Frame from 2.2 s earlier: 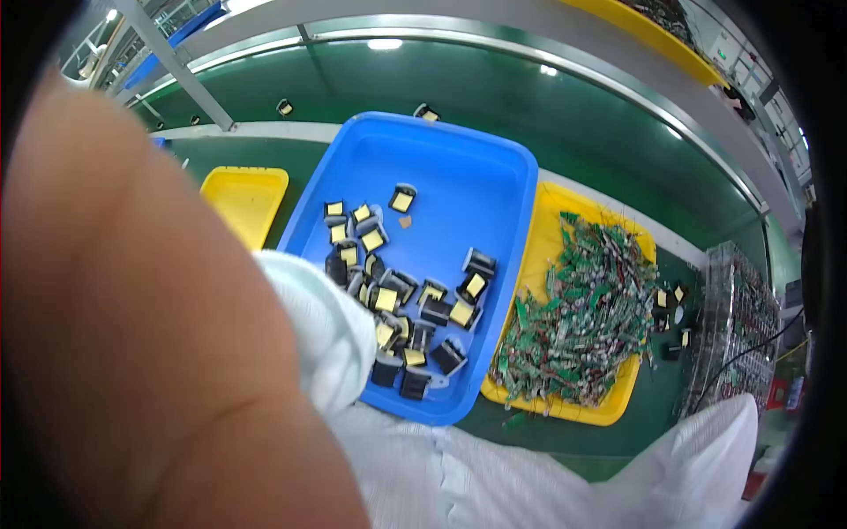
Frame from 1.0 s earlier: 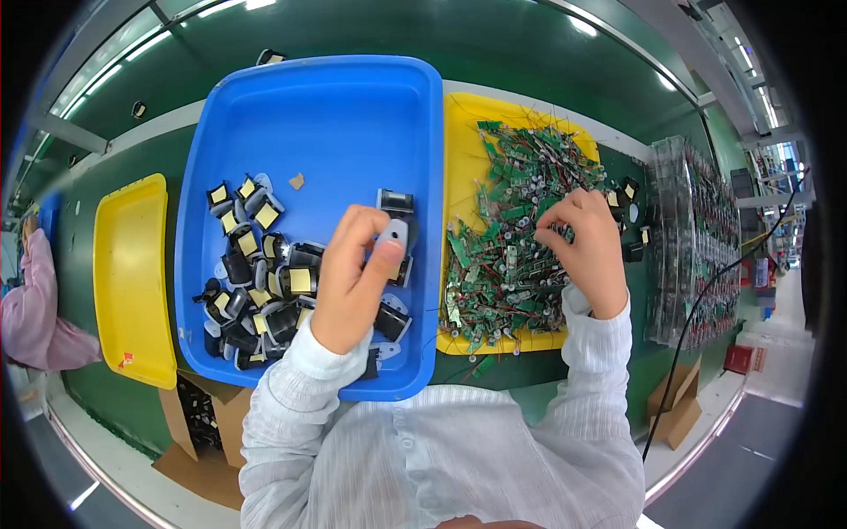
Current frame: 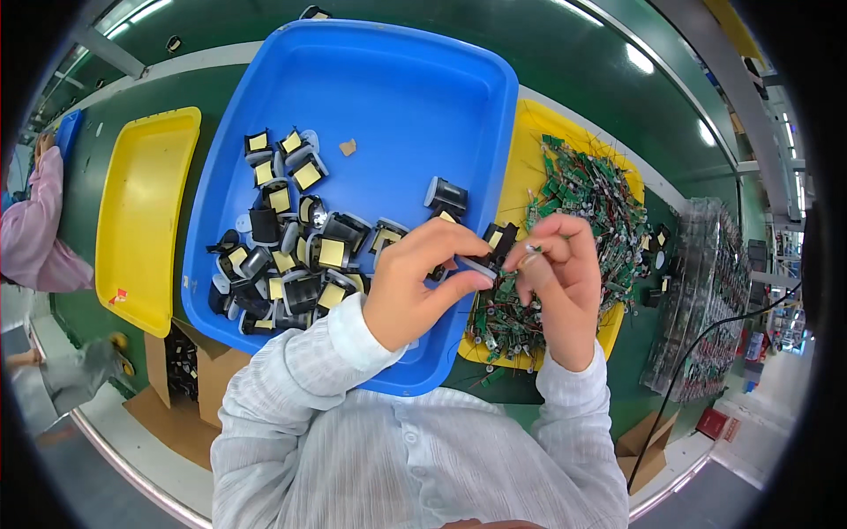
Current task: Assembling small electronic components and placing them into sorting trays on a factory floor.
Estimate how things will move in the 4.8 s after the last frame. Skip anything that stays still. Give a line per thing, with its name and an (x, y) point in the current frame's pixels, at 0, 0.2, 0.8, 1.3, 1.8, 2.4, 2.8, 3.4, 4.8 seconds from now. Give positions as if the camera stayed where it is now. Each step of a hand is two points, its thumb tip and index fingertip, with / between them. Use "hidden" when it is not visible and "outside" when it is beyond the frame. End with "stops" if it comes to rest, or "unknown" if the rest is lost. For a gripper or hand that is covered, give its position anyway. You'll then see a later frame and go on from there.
black plastic housing with yellow pad: (491, 249) (487, 244) (486, 240) (497, 250) (494, 248) (495, 254) (492, 237) (476, 244) (479, 267)
small green circuit board with wires: (519, 262) (518, 253) (517, 235) (517, 261) (510, 274) (514, 271) (516, 269) (481, 268) (507, 280)
left hand: (482, 277)/(481, 246) (481, 277)/(479, 246) (479, 275)/(476, 244) (484, 287)/(486, 260) (478, 287)/(483, 263) (474, 293)/(487, 272) (471, 267)/(478, 240) (457, 254)/(464, 239) (475, 272)/(476, 230)
right hand: (533, 253)/(534, 220) (523, 253)/(529, 238) (528, 248)/(524, 223) (513, 268)/(520, 255) (503, 282)/(518, 268) (500, 284)/(511, 271) (505, 265)/(502, 254) (481, 279)/(484, 256) (506, 277)/(509, 264)

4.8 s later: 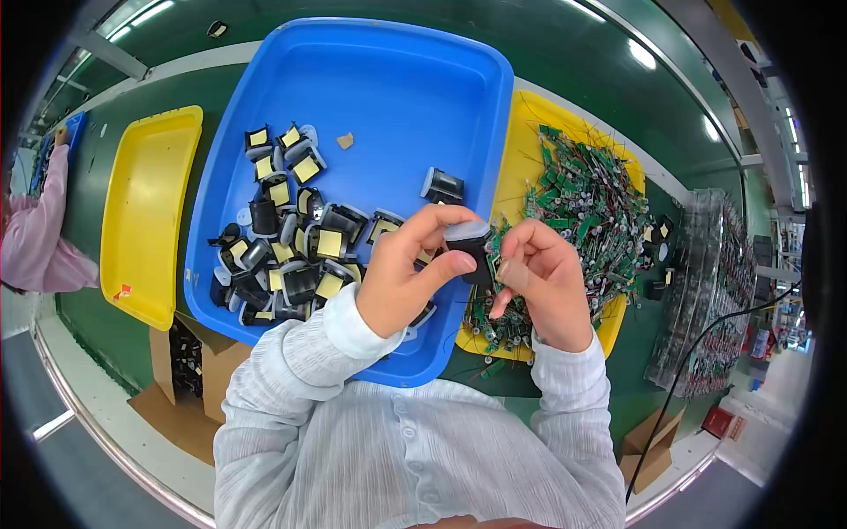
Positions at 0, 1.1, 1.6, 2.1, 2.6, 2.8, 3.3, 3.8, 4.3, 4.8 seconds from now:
black plastic housing with yellow pad: (471, 251) (472, 269) (455, 261) (531, 41) (521, 45) stops
black plastic housing with yellow pad: (441, 210) (441, 210) (441, 210) (441, 210) (441, 215) (447, 199) (465, 216) (489, 231) (494, 236) (503, 266)
small green circuit board with wires: (496, 262) (486, 297) (472, 284) (540, 48) (533, 54) (533, 54) (533, 54) (533, 54) (533, 54) hidden
small green circuit board with wires: hidden hidden hidden hidden hidden hidden (531, 221) (510, 263) (512, 272) (535, 288)
left hand: (470, 260)/(472, 218) (472, 264)/(486, 205) (474, 267)/(477, 199) (388, 200)/(390, 187) (441, 246)/(436, 218) (449, 218)/(438, 206) (455, 230)/(450, 218) (484, 276)/(481, 245) (489, 289)/(482, 259) (495, 311)/(494, 283)
right hand: (502, 264)/(505, 251) (493, 267)/(502, 263) (493, 266)/(496, 252) (549, 61)/(550, 57) (577, 101)/(573, 80) (542, 214)/(548, 200) (520, 229)/(531, 220) (505, 264)/(515, 262) (497, 276)/(519, 268) (500, 290)/(527, 284)

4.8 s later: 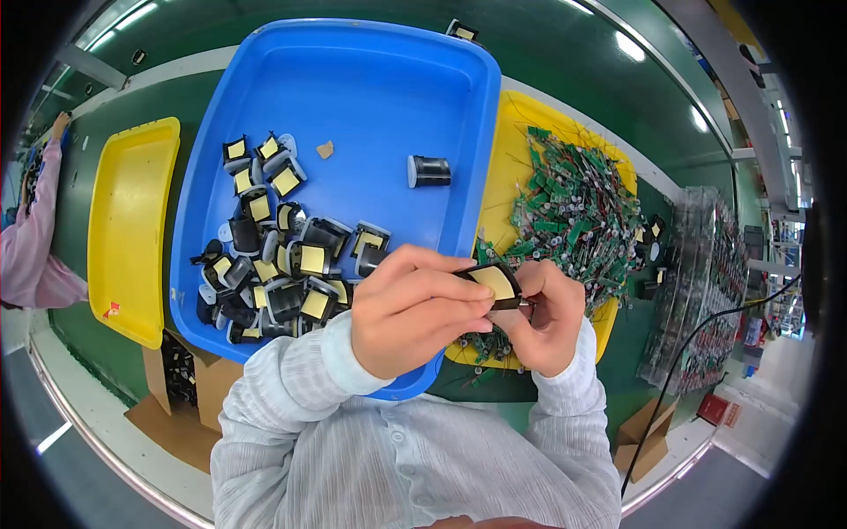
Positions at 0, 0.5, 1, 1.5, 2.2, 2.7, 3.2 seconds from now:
black plastic housing with yellow pad: (491, 284) (484, 254) (472, 264) (465, 271) (471, 274) (467, 282) (475, 265)
small green circuit board with wires: (524, 303) (480, 282) (470, 292) (493, 300) (499, 284) (494, 292) (476, 290)
left hand: (484, 328)/(482, 303) (464, 275)/(482, 250) (446, 269)/(467, 254) (461, 281)/(465, 239) (462, 274)/(474, 241) (464, 293)/(472, 250) (471, 295)/(487, 220)
right hand: (488, 305)/(516, 299) (479, 295)/(486, 275) (475, 308)/(482, 281) (504, 307)/(511, 286) (508, 282)/(512, 275) (499, 295)/(504, 280) (484, 299)/(493, 287)

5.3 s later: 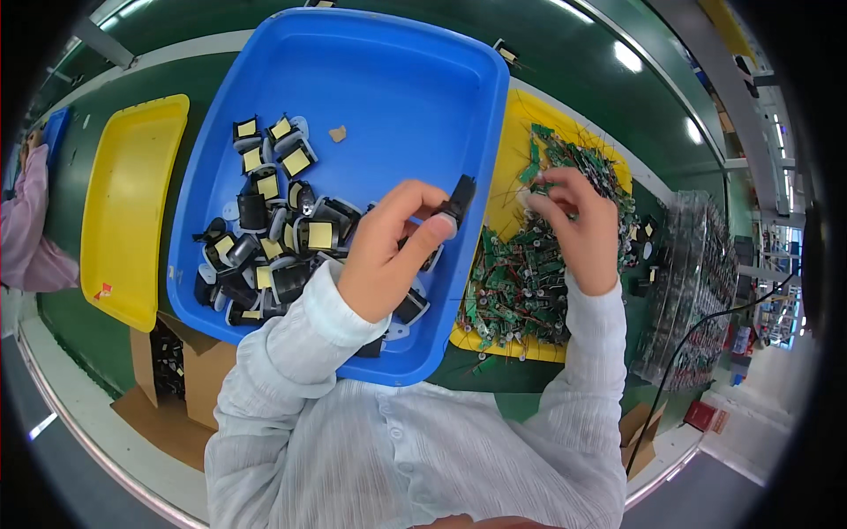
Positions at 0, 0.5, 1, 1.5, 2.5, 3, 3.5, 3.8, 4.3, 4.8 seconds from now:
black plastic housing with yellow pad: (454, 204) (488, 215) (485, 211) (492, 214) (502, 221) (498, 226) (486, 226) (500, 244) (499, 249) (503, 266)
small green circuit board with wires: (533, 193) (519, 230) (510, 233) (502, 239) (510, 244) (505, 250) (516, 249) (527, 252) (520, 259) (519, 278)
left hand: (448, 223)/(447, 211) (473, 260)/(478, 226) (471, 256)/(474, 222) (470, 258)/(478, 230) (471, 245)/(484, 222) (461, 240)/(471, 226) (467, 257)/(467, 212) (469, 254)/(478, 226) (478, 271)/(477, 229) (484, 290)/(473, 238)
right hand: (537, 198)/(543, 186) (514, 244)/(519, 229) (508, 241)/(510, 230) (496, 251)/(507, 243) (492, 268)/(499, 244) (489, 268)/(496, 243) (502, 276)/(509, 256) (512, 270)/(516, 245) (509, 276)/(516, 255) (500, 285)/(499, 278)

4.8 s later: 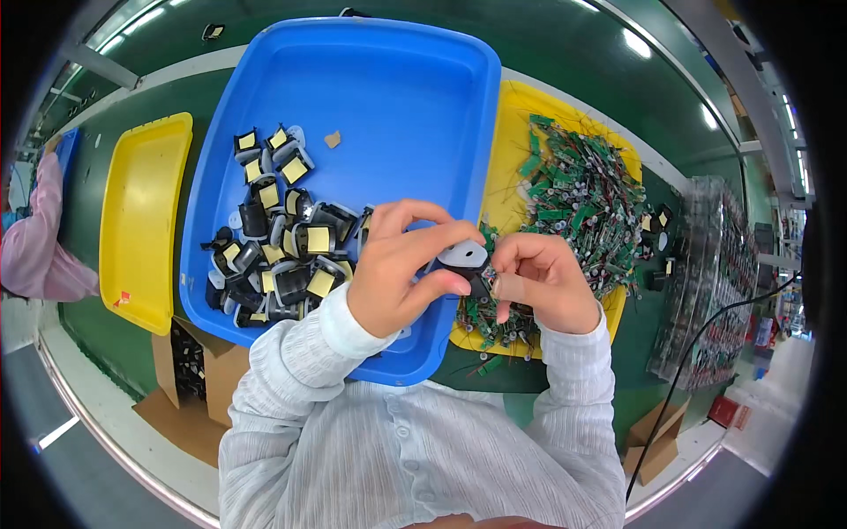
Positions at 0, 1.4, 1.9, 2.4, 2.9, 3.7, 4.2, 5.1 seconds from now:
black plastic housing with yellow pad: (467, 266) (522, 56) (475, 48) stops
black plastic housing with yellow pad: hidden hidden hidden (451, 231) (477, 242) (482, 228) (487, 239) (475, 226)
small green circuit board with wires: (490, 278) hidden (504, 60) (504, 60) hidden hidden hidden hidden
small green circuit board with wires: hidden hidden hidden (559, 231) (507, 233) (517, 263) (523, 270) (483, 252)
left hand: (475, 290)/(465, 236) (446, 290)/(428, 244) (430, 251)/(418, 230) (461, 252)/(448, 228) (474, 263)/(475, 234) (473, 275)/(473, 245) (476, 286)/(478, 260) (465, 249)/(471, 222)
right hand: (492, 284)/(492, 277) (543, 64)/(545, 61) (536, 237)/(542, 227) (546, 250)/(562, 243) (521, 241)/(522, 220) (496, 264)/(505, 261) (494, 269)/(501, 270) (478, 272)/(487, 257)

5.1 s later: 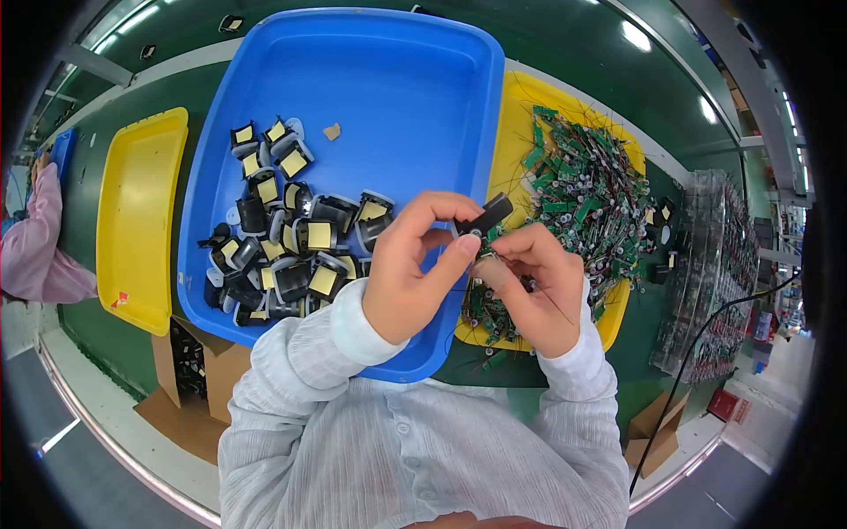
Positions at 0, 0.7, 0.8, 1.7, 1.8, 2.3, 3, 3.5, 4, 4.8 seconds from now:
black plastic housing with yellow pad: (482, 220) (482, 249) (483, 252) (483, 271) (483, 271) (477, 244) (475, 239) (483, 173) (527, 50) (506, 46)
black plastic housing with yellow pad: (375, 208) (375, 208) (375, 208) (375, 208) (375, 208) (375, 208) (375, 208) (381, 207) (387, 206) (398, 163)
small green circuit board with wires: (488, 246) (518, 253) (519, 254) (507, 280) (505, 281) (481, 271) (488, 271) (507, 187) (513, 125) (517, 56)
left hand: (471, 243)/(477, 215) (468, 250)/(479, 215) (468, 251)/(482, 218) (486, 284)/(484, 240) (484, 285)/(484, 238) (472, 281)/(498, 213) (472, 278)/(499, 207) (428, 231)/(420, 165) (371, 212)/(377, 202) (380, 194)/(392, 175)
right hand: (484, 266)/(493, 251) (526, 272)/(530, 247) (530, 272)/(535, 247) (513, 291)/(516, 279) (509, 293)/(513, 288) (484, 286)/(498, 273) (494, 284)/(503, 272) (519, 207)/(518, 192) (539, 55)/(541, 50) (556, 240)/(553, 227)

